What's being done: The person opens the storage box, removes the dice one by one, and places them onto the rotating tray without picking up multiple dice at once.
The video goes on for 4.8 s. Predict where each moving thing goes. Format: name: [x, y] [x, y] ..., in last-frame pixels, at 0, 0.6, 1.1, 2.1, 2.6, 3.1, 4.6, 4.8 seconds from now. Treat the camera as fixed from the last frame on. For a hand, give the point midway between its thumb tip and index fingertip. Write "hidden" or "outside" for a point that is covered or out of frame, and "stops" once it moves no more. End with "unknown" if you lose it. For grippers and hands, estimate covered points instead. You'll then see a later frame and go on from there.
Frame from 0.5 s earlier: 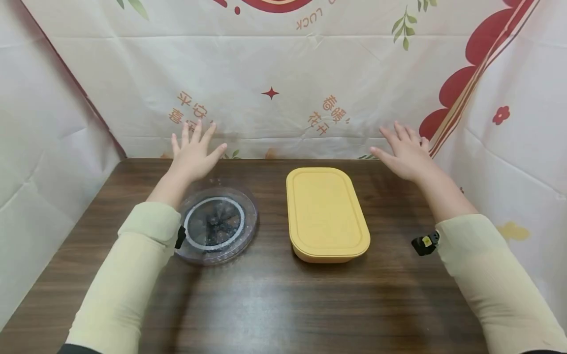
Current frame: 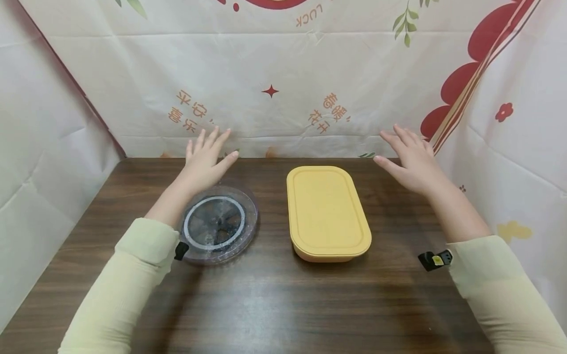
left hand: [242, 140] [262, 156] [275, 178] [291, 210] [297, 219] [303, 227] [303, 223] unknown
right hand: [387, 145] [383, 168] [378, 192] [361, 230] [354, 240] [350, 245] [348, 248] [348, 249]

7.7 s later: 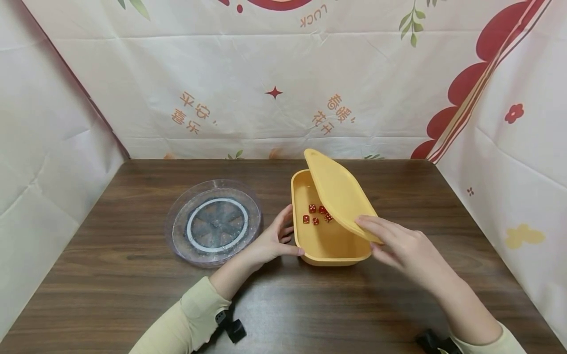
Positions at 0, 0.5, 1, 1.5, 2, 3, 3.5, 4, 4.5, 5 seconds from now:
yellow box lid: [344, 195] [354, 189] [363, 182] [373, 178] [386, 175] [407, 176] [407, 179] [408, 186] [406, 192] [403, 195]
right hand: [373, 233] [388, 225] [401, 217] [416, 208] [436, 199] [464, 183] [465, 185] [464, 189] [463, 199] [454, 206]

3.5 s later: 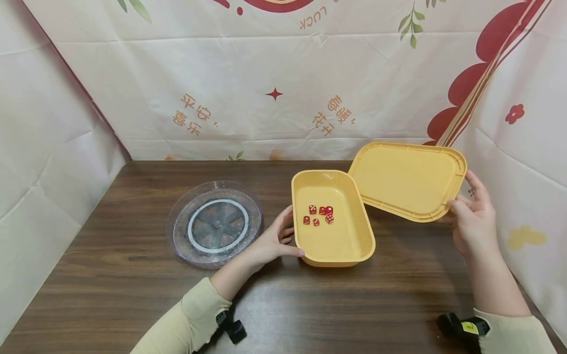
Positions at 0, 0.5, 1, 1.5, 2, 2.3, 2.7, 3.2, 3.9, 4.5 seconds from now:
yellow box lid: [408, 180] [408, 186] [407, 193] [403, 196] [399, 198] stops
right hand: [465, 185] [464, 190] [464, 200] [455, 206] [446, 213] [443, 216] [440, 219] [440, 219] [440, 218] [438, 207]

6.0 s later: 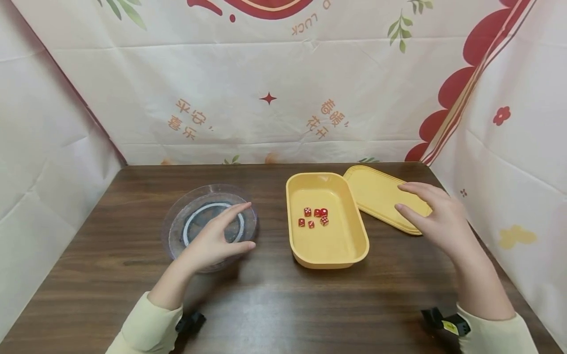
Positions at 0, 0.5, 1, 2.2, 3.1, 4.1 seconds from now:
left hand: [262, 223] [221, 222] [192, 222] [168, 229] [174, 231] [175, 235]
right hand: [406, 198] [384, 195] [365, 196] [337, 209] [332, 218] [331, 220]

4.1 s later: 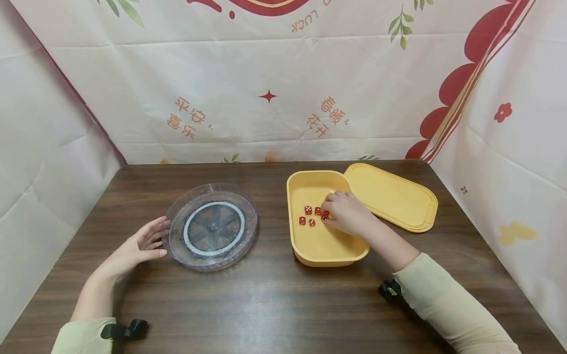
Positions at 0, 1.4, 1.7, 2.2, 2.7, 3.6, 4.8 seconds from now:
red die: [325, 216] [324, 216] [323, 214] [321, 211] [313, 209] [294, 206] [249, 213]
right hand: [331, 219] [332, 218] [332, 215] [329, 212] [324, 209] [304, 207] [259, 213]

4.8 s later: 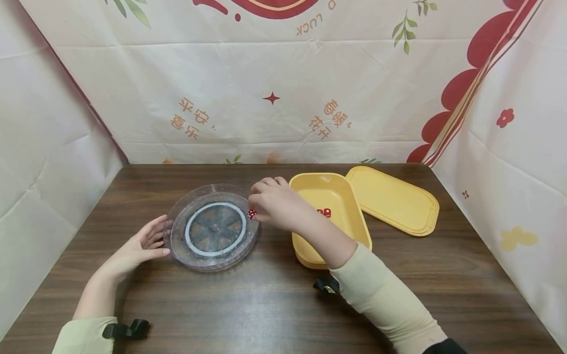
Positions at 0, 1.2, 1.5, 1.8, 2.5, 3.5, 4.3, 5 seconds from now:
red die: [252, 213] [235, 222] hidden hidden hidden [251, 226] stops
right hand: [262, 214] [242, 223] [240, 222] [240, 222] [250, 221] [278, 214] [302, 210] [317, 217]

